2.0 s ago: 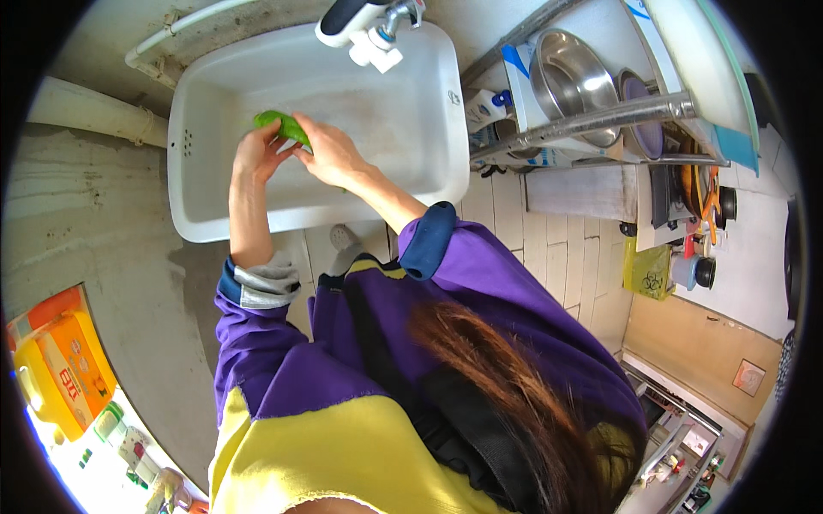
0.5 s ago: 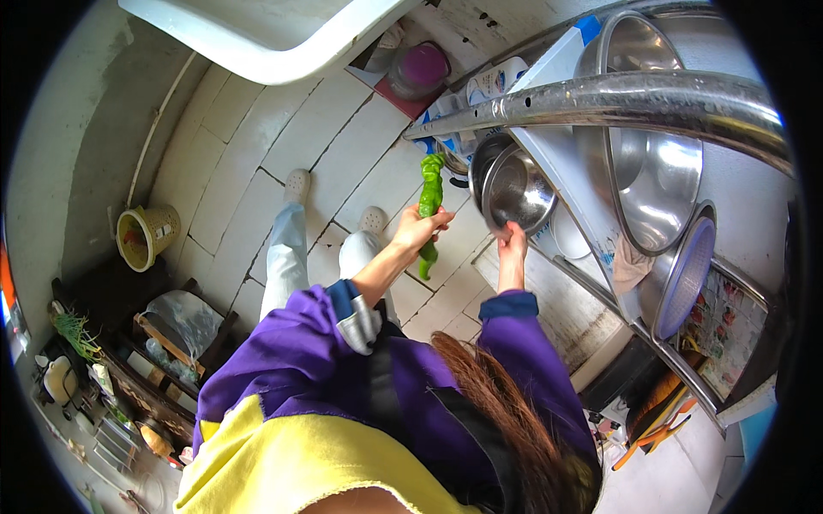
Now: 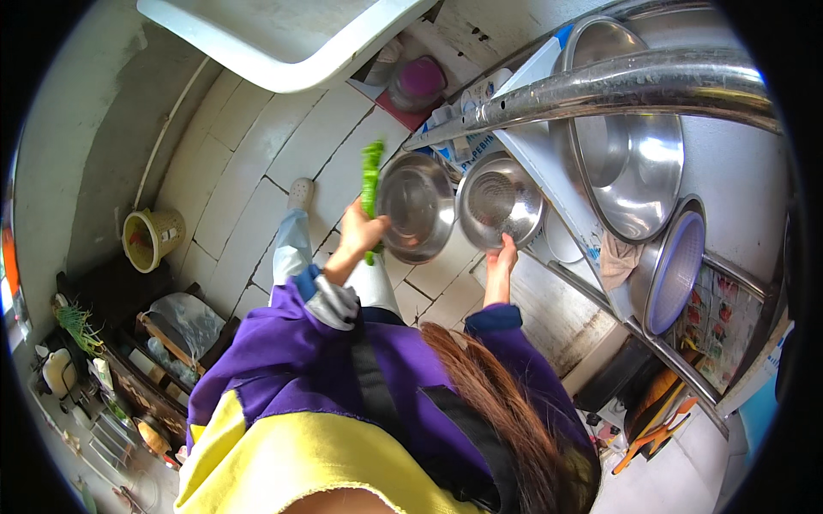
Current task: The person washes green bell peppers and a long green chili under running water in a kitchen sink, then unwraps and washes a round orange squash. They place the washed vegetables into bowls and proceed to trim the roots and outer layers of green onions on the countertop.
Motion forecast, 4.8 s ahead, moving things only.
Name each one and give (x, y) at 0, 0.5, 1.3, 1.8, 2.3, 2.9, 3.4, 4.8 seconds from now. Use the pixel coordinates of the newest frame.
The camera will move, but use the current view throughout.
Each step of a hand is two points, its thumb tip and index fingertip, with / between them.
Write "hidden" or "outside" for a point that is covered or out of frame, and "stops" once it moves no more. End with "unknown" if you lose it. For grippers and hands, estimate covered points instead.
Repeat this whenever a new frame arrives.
long green chili: (370, 195) (223, 214) (62, 186) (68, 145) (116, 362) (94, 409) (96, 398) (96, 398)
wide shallow steel bowl: (415, 207) (293, 195) (45, 144) hidden (73, 318) (108, 392) stops
smaller steel bowl: (499, 202) (521, 177) hidden hidden hidden hidden hidden hidden
bunch of thin green onions: (80, 328) (80, 328) (80, 328) (80, 328) (80, 328) (80, 328) (80, 328) (59, 254)
left hand: (385, 219)/(381, 206) (238, 226)/(248, 209) (41, 190)/(54, 172) (31, 147)/(42, 137) (86, 385)/(90, 373) (82, 417)/(92, 422) (63, 382)/(63, 376) (44, 277)/(45, 273)
right hand: (504, 233)/(502, 229) (515, 200)/(502, 202) unknown

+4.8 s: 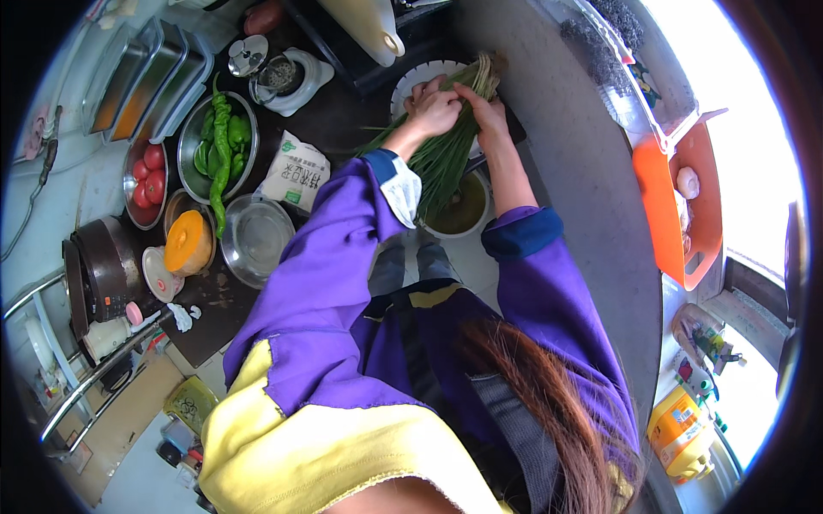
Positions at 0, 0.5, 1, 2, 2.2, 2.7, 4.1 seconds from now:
bunch of thin green onions: (463, 135) (512, 189) (530, 210) (546, 238) (560, 258) (512, 151) (483, 146)
left hand: (453, 103)/(457, 93) (438, 100)/(428, 80) (464, 131)/(452, 114) (437, 96)/(425, 76) (449, 104)/(438, 90) (420, 99)/(419, 99) (458, 164)/(459, 154)
right hand: (461, 86)/(467, 85) (515, 142)/(511, 135) (538, 183)/(536, 170) (536, 221)/(539, 214) (550, 241)/(552, 238) (498, 120)/(504, 121) (462, 170)/(454, 172)

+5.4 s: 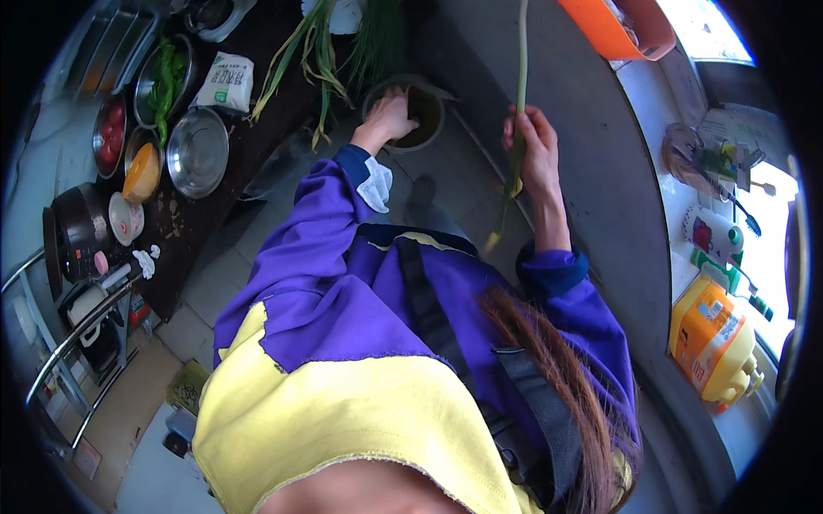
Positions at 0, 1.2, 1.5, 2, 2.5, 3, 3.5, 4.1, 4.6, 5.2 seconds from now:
thick green onion stalk: (519, 116) (405, 63) (526, 175) (513, 61) (476, 21) (480, 81) (494, 24) (372, 6) (337, 33) (337, 33)
thick green onion stalk: hidden hidden hidden hidden hidden hidden hidden (320, 23) (301, 9) (338, 47)
left hand: (414, 112)/(401, 92) (382, 65)/(377, 63) (206, 47)/(215, 57) (432, 102)/(428, 85) (417, 122)/(434, 125) (430, 113)/(434, 121) (425, 107)/(409, 92) (315, 21)/(306, 21) (301, 18)/(309, 22) (254, 6)/(258, 6)
right hand: (523, 114)/(510, 110) (412, 58)/(409, 67) (530, 174)/(517, 174) (517, 58)/(506, 52) (474, 6)/(468, 0) (466, 86)/(463, 85) (482, 45)/(475, 45) (369, 7)/(377, 11) (326, 3)/(324, 10) (358, 59)/(348, 71)

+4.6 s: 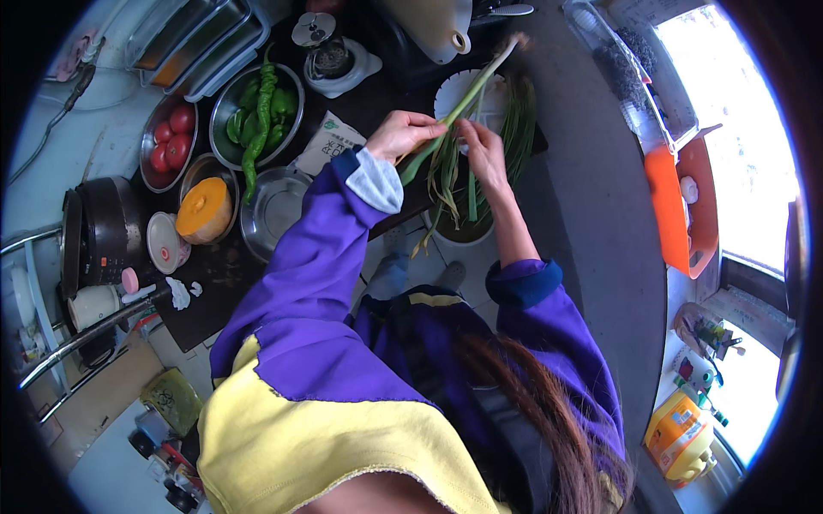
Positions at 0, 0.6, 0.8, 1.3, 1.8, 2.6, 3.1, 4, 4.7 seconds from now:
thick green onion stalk: (449, 121) (505, 217) (550, 292) (588, 246) (612, 246) (633, 337) (547, 174) (481, 121) (481, 121)
left hand: (441, 126)/(443, 130) (407, 96)/(408, 95) (323, 62)/(329, 62) (504, 248)/(492, 221) (527, 281)/(532, 263) (462, 256)/(462, 258) (492, 220)/(495, 214) (431, 135)/(433, 135) (432, 123)/(434, 124)
right hand: (469, 122)/(460, 122) (508, 224)/(491, 225) (550, 290)/(535, 290) (582, 245)/(572, 236) (613, 239)/(605, 224) (623, 320)/(618, 303) (542, 175)/(531, 170) (449, 108)/(433, 111) (446, 122)/(435, 127)

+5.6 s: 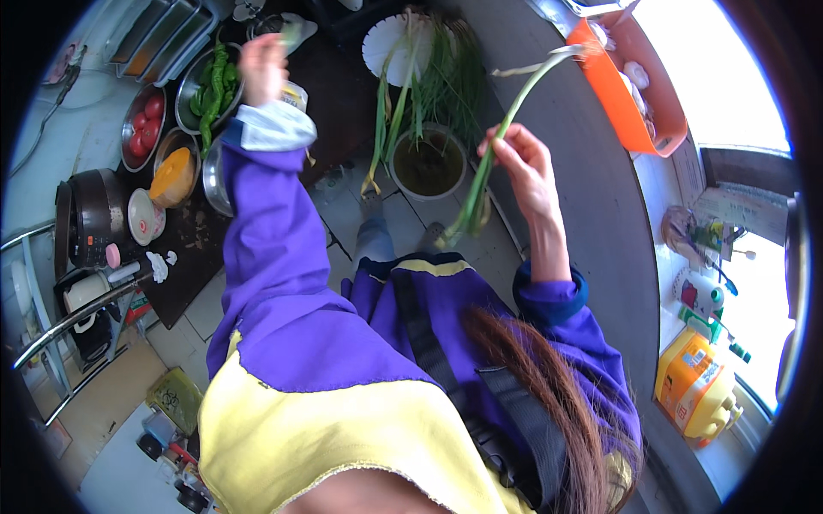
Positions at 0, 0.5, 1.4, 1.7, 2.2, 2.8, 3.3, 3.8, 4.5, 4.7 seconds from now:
thick green onion stalk: (502, 131) (543, 136) (609, 176) (671, 185) (543, 102) (428, 58) (401, 54) (384, 60) stops
thick green onion stalk: (383, 96) (383, 96) (383, 96) (383, 96) (383, 96) (389, 75) (333, 104) (393, 97) (446, 125) (446, 127)
left hand: (277, 47)/(278, 44) (478, 176)/(478, 176) (444, 197)/(441, 213) (463, 165)/(460, 168) (439, 156)/(436, 160) (392, 80)/(381, 79) (335, 96)/(341, 103) (388, 92)/(392, 96) (446, 125)/(450, 123) (437, 121)/(431, 122)
right hand: (497, 139)/(489, 136) (552, 129)/(550, 125) (666, 194)/(627, 176) (709, 208)/(663, 181) (551, 104)/(522, 99) (425, 66)/(422, 65) (397, 59)/(398, 57) (398, 113)/(393, 110) (457, 128)/(447, 135) (445, 136)/(442, 140)

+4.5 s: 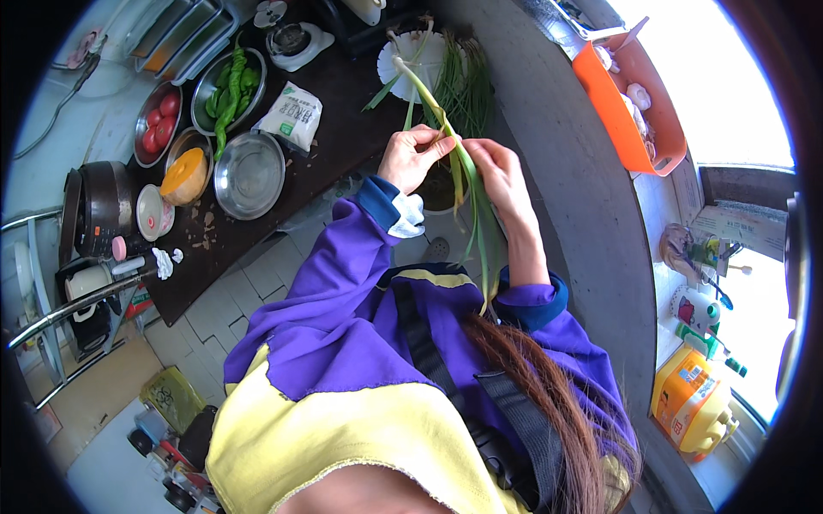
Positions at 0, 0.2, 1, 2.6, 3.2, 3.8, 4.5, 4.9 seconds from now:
thick green onion stalk: (455, 141) (455, 144) (509, 184) (531, 123) (557, 208) (582, 157) (596, 201) (539, 121)
left hand: (455, 142)/(459, 140) (447, 137)/(441, 138) (489, 148)/(471, 145) (487, 185)/(486, 165) (432, 188)/(433, 195) (492, 172)/(487, 158) (452, 183)/(449, 176) (447, 180)/(442, 177)
right hand: (466, 145)/(456, 152) (454, 152)/(450, 156) (510, 193)/(513, 186) (538, 110)/(529, 112) (626, 187)/(598, 189) (616, 142)/(595, 147) (644, 187)/(618, 187) (534, 124)/(523, 131)

